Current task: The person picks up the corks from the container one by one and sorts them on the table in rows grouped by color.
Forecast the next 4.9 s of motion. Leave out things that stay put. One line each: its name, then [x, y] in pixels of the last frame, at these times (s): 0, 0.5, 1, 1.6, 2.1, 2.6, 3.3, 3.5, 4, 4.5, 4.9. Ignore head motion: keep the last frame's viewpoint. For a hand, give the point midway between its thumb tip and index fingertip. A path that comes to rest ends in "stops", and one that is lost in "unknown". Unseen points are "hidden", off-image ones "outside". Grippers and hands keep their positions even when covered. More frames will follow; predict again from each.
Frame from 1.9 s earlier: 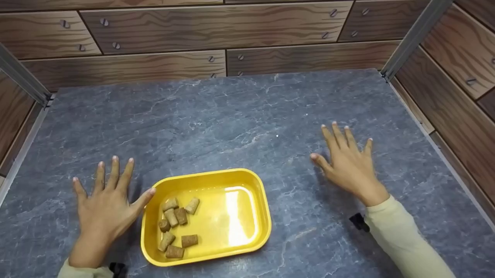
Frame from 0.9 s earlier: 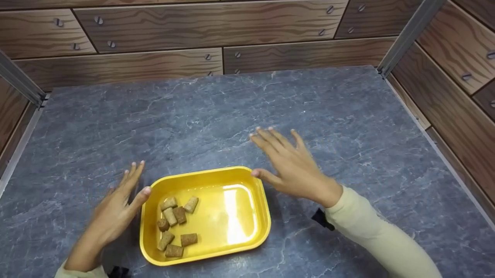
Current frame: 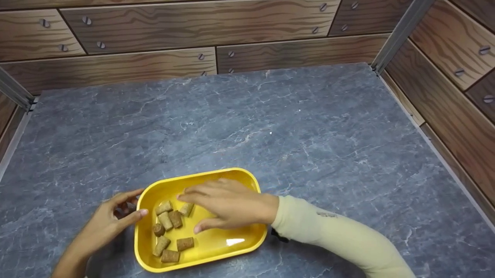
dark brown cork: [185, 244] [185, 244] [185, 244] [188, 249] [193, 252] [199, 224] [238, 167] [257, 153] [274, 156] [277, 164] [275, 168]
right hand: [194, 215] [194, 234] [194, 242] [200, 240] [204, 250] [210, 223] [249, 171] [267, 161] [283, 162] [286, 171] [285, 173]

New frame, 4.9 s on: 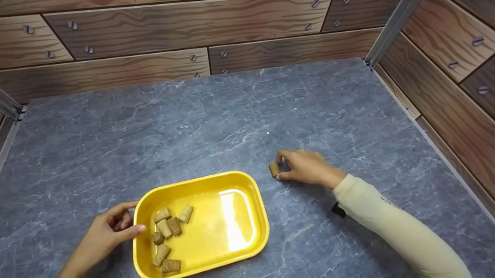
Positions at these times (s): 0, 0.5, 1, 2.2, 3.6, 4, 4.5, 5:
right hand: [284, 173] [285, 167] [275, 165] [191, 239] [195, 251] [192, 253] [187, 254] [177, 258]

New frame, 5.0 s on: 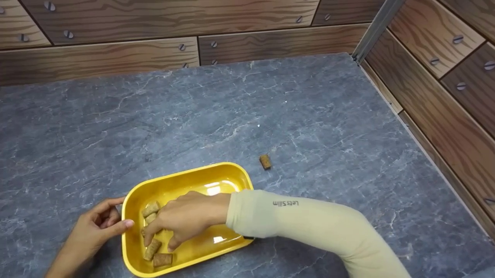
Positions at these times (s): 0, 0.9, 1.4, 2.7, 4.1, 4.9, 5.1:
dark brown cork: [162, 259] [162, 260] [163, 260] [198, 201] [283, 154] [288, 155] [287, 154]
right hand: [169, 251] [173, 256] [171, 257] [209, 202] [291, 159] stops

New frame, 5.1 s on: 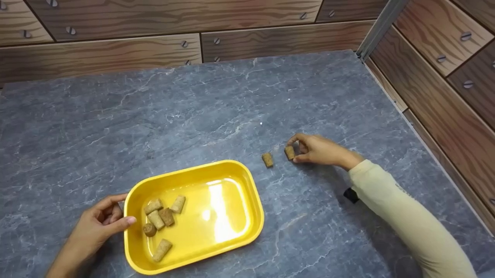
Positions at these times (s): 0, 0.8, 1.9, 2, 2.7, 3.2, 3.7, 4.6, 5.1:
right hand: [297, 156] [283, 157] [196, 167] [189, 169] [177, 185] [180, 193] [186, 202] [191, 205] [187, 206]

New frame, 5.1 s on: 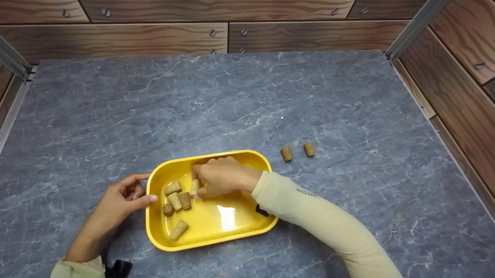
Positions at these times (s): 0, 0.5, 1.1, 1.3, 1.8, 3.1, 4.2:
light beige cork: [196, 188] [190, 179] [213, 155] [228, 148] [290, 131] [314, 176] [300, 193]
right hand: [205, 192] [202, 183] [224, 160] [240, 152] [297, 138] [319, 179] [304, 196]

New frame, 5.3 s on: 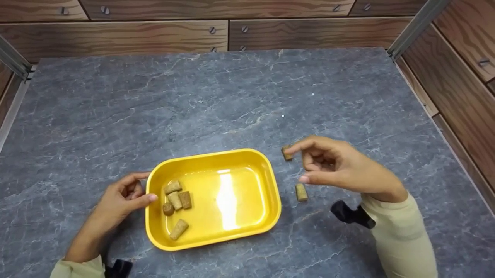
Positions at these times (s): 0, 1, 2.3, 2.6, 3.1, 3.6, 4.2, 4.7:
light beige cork: [179, 229] [179, 229] [179, 230] [180, 234] [180, 233] [192, 206] [238, 184] [288, 177]
right hand: [300, 169] [191, 210] [192, 226] [194, 229] [190, 230] [203, 207] [248, 185] [296, 180]

